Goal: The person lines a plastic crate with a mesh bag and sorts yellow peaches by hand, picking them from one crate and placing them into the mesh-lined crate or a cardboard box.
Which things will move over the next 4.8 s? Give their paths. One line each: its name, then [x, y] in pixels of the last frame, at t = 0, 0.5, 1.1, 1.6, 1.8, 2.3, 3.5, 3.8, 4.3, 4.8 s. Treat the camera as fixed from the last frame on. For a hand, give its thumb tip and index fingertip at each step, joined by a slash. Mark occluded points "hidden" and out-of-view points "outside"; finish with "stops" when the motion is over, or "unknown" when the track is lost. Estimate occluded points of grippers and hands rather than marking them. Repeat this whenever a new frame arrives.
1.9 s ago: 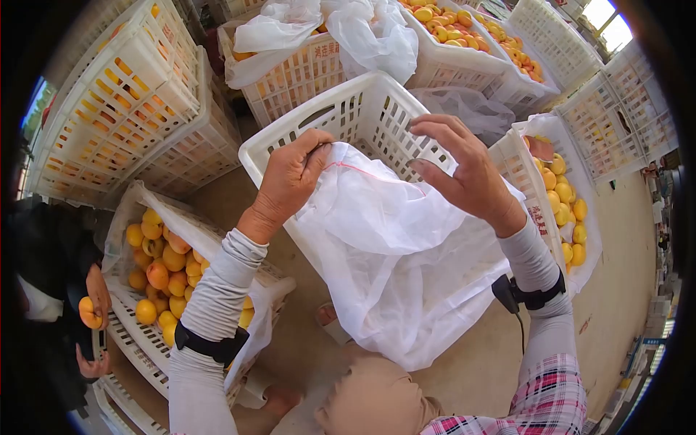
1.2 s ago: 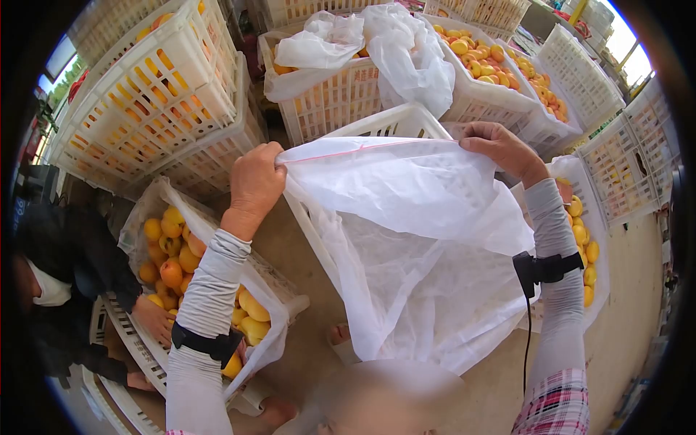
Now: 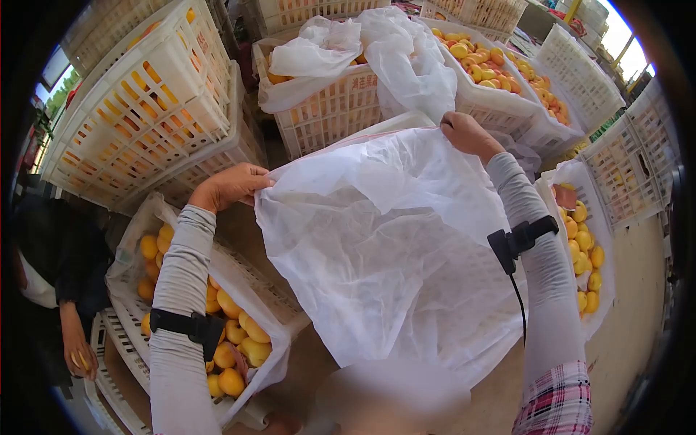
white mesh bag: [391, 245] [383, 248] [384, 253] [406, 256] [406, 257] [405, 257] [403, 258] [400, 262] [394, 253] [384, 254]
left hand: [274, 180]/[277, 182] [281, 179]/[288, 183] [274, 191]/[283, 189] [296, 186]/[282, 164] [299, 184]/[286, 162] [295, 166]/[289, 159] [299, 164]/[294, 168] [307, 153]/[304, 164] [276, 162]/[281, 169] [248, 176]/[255, 179]
right hand: [443, 125]/[443, 123] [435, 119]/[437, 118] [443, 128]/[450, 130] [370, 240]/[376, 224] [369, 242]/[376, 226] [393, 205]/[402, 190] [357, 210]/[368, 188] [363, 196]/[376, 180] [421, 126]/[430, 107] [407, 117]/[408, 113]

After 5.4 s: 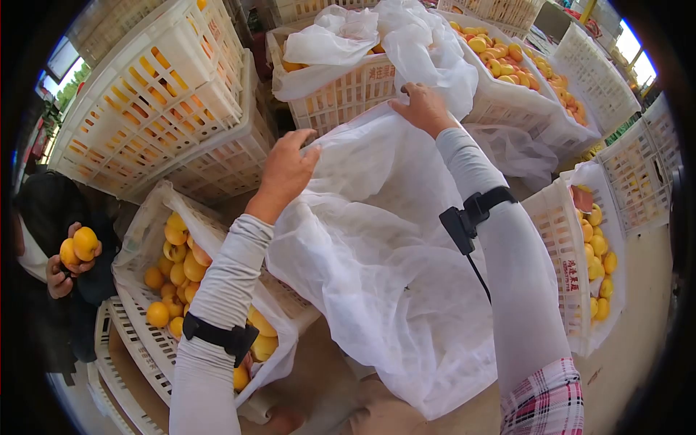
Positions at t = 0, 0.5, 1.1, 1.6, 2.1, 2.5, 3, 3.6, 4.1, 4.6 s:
white mesh bag: [391, 256] [419, 253] [413, 248] [402, 249] [403, 256] [399, 266] [423, 258] [417, 281] [452, 314] [459, 311]
left hand: [310, 148]/[305, 136] [333, 160]/[323, 147] [336, 166]/[325, 142] [337, 172]/[325, 141] [338, 169]/[326, 141] [332, 140]/[333, 145] [323, 154]/[325, 145] [317, 153]/[315, 139] [388, 356]/[403, 330] [346, 328]/[336, 294]
right hand: [398, 105]/[410, 94] [477, 141]/[479, 138] [457, 110]/[456, 115] [437, 94]/[439, 101] [457, 114]/[466, 112] [364, 311]/[367, 300] [406, 307]/[407, 300] [389, 397]/[391, 379] [454, 419]/[462, 408] [479, 385]/[470, 377]

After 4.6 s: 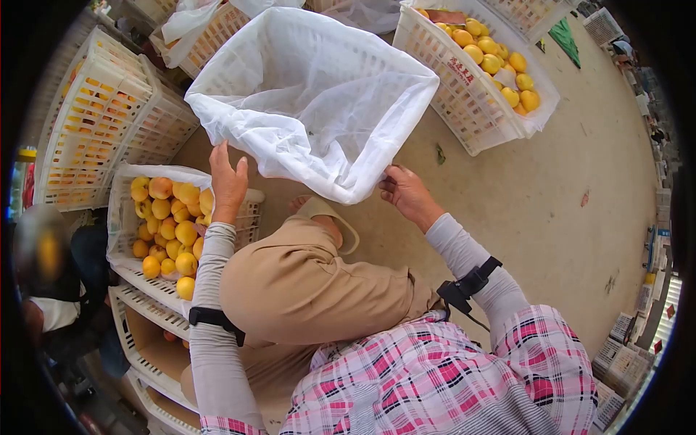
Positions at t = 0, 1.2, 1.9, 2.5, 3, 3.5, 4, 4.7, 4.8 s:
white mesh bag: [315, 103] [279, 96] [247, 105] [256, 105] [239, 113] [221, 120] [230, 117] stops
white slotted plastic crate: [318, 107] [293, 101] [267, 105] [275, 102] [257, 107] [235, 117] [240, 117] [232, 116] [232, 116]
left hand: [247, 158]/[229, 136] [257, 158]/[243, 138] [222, 154]/[190, 156] [215, 147]/[205, 151] [204, 158]/[185, 163] [185, 172]/[161, 168] [198, 163]/[168, 162] [213, 172]/[197, 161] [213, 172]/[197, 161]
right hand: [388, 165]/[381, 166] [310, 190]/[314, 198] [277, 195]/[285, 205] [279, 192]/[286, 202] [269, 200]/[277, 209] [282, 175]/[287, 186] [282, 174]/[288, 185] [251, 149]/[245, 133] [268, 147]/[266, 131]

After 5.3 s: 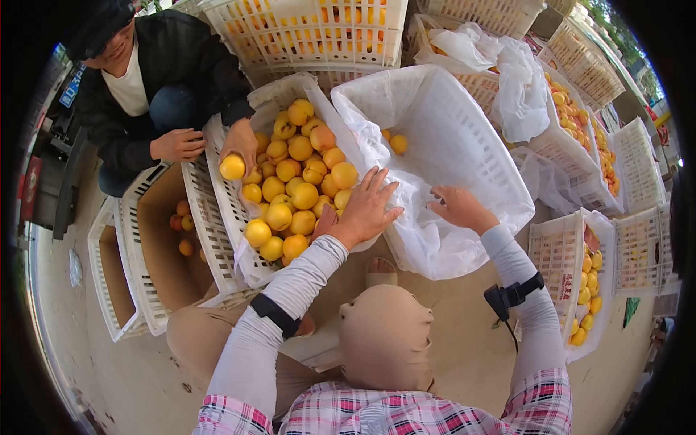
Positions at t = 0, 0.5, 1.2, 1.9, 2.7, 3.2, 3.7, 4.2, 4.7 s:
white mesh bag: [435, 169] [437, 165] [427, 153] [427, 153] [418, 164] [415, 158] [408, 161] stops
cardboard-lined white crate: [179, 239] [179, 239] [180, 244] [175, 253] [178, 248] stops
yellow peach: [258, 232] [258, 232] [258, 232] [258, 232] [258, 232] [258, 232] [258, 232] [262, 232] [231, 215]
left hand: [396, 212]/[391, 184] [182, 266]/[177, 248] [189, 315]/[190, 311] [175, 330]/[172, 318] [297, 388]/[300, 384] [272, 373]/[274, 372] [196, 312]/[203, 317] [258, 245]/[258, 220] [236, 233]/[223, 201]
right hand: [431, 207]/[436, 197] [410, 252]/[421, 229] [418, 258]/[433, 230] [419, 251]/[432, 226] [409, 255]/[426, 228] [409, 257]/[423, 227] [378, 233]/[381, 206] [282, 229]/[271, 206] [265, 223]/[267, 190]

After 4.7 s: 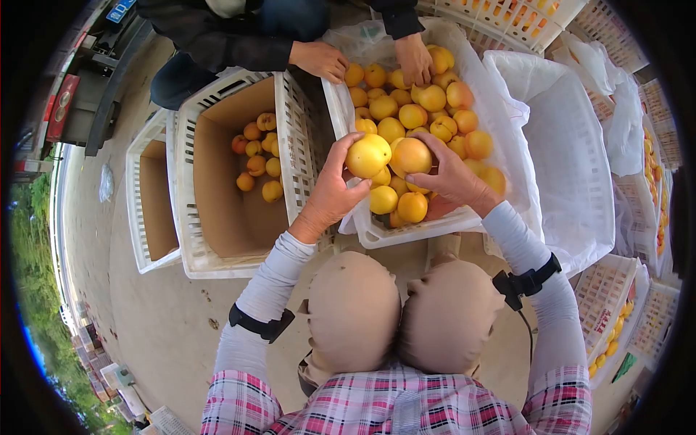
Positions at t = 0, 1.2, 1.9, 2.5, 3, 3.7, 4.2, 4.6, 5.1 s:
yellow peach: [368, 156] [346, 126] [569, 140] hidden hidden hidden hidden hidden hidden
yellow peach: [411, 157] [409, 156] [573, 167] hidden hidden hidden hidden hidden hidden
yellow peach: [382, 199] [382, 199] [382, 199] [390, 207] [375, 171] [344, 158] [355, 154] [326, 136] [249, 155]
orange-yellow peach: [412, 207] [412, 207] [412, 207] [412, 207] [412, 206] [403, 186] [417, 154] [337, 160] [246, 187]
left hand: [371, 181]/[363, 136] [336, 131]/[354, 124] [393, 154]/[397, 148] [390, 201]/[393, 194] [383, 185]/[374, 144] [330, 152]/[356, 149] [336, 146]/[366, 147] [316, 134]/[354, 128] [236, 160]/[265, 149]
right hand: [410, 177]/[414, 137] [424, 121]/[398, 134] [587, 139]/[565, 132] [541, 176]/[541, 179] [428, 210]/[413, 185] [410, 187]/[402, 178] [437, 135]/[406, 154] [384, 172]/[378, 145] [433, 132]/[435, 118]

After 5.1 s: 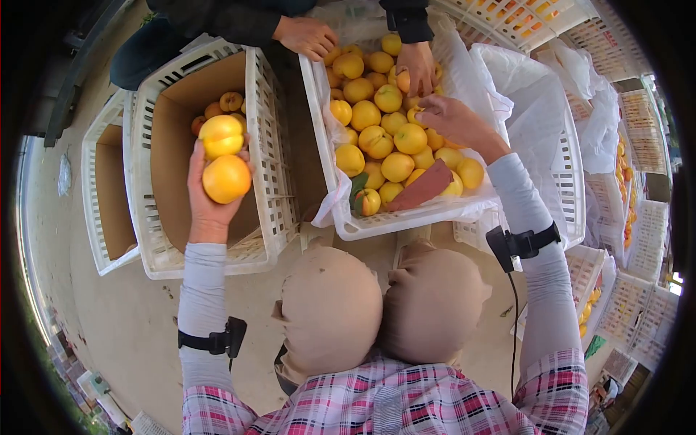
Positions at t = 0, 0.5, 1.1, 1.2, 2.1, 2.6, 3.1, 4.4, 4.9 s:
yellow peach: [222, 136] [250, 196] [242, 176] [240, 171] [240, 171] [240, 171] hidden hidden hidden
orange-yellow peach: [226, 178] [243, 219] [223, 190] [223, 190] [223, 190] [223, 190] [223, 190] hidden hidden
golden yellow peach: [410, 138] [409, 122] [429, 117] [428, 114] [337, 163] [300, 170] [244, 209] hidden hidden
pale yellow peach: [398, 166] [398, 166] [398, 166] [398, 166] [392, 146] [452, 117] hidden hidden hidden
creased yellow peach: [375, 141] [375, 141] [375, 141] [375, 141] [375, 141] [375, 141] [375, 141] [384, 153] [411, 149]
reddish-brown paper scrap: [422, 187] [422, 187] [422, 187] [422, 187] [422, 187] [422, 187] [422, 187] [477, 247] [487, 250]
left hand: [201, 142]/[234, 130] [264, 202]/[257, 193] [248, 176]/[245, 167] [234, 139]/[231, 130] [340, 130]/[355, 136] [303, 132]/[311, 121] [257, 183]/[256, 185] [376, 155]/[390, 137] [402, 122]/[422, 145]
right hand: [420, 119]/[420, 104] [417, 106]/[400, 122] [443, 99]/[411, 111] [444, 97]/[412, 108] [398, 127]/[389, 145] [474, 106]/[450, 116] [510, 186]/[517, 185] [484, 265]/[487, 264] [456, 194]/[459, 163]

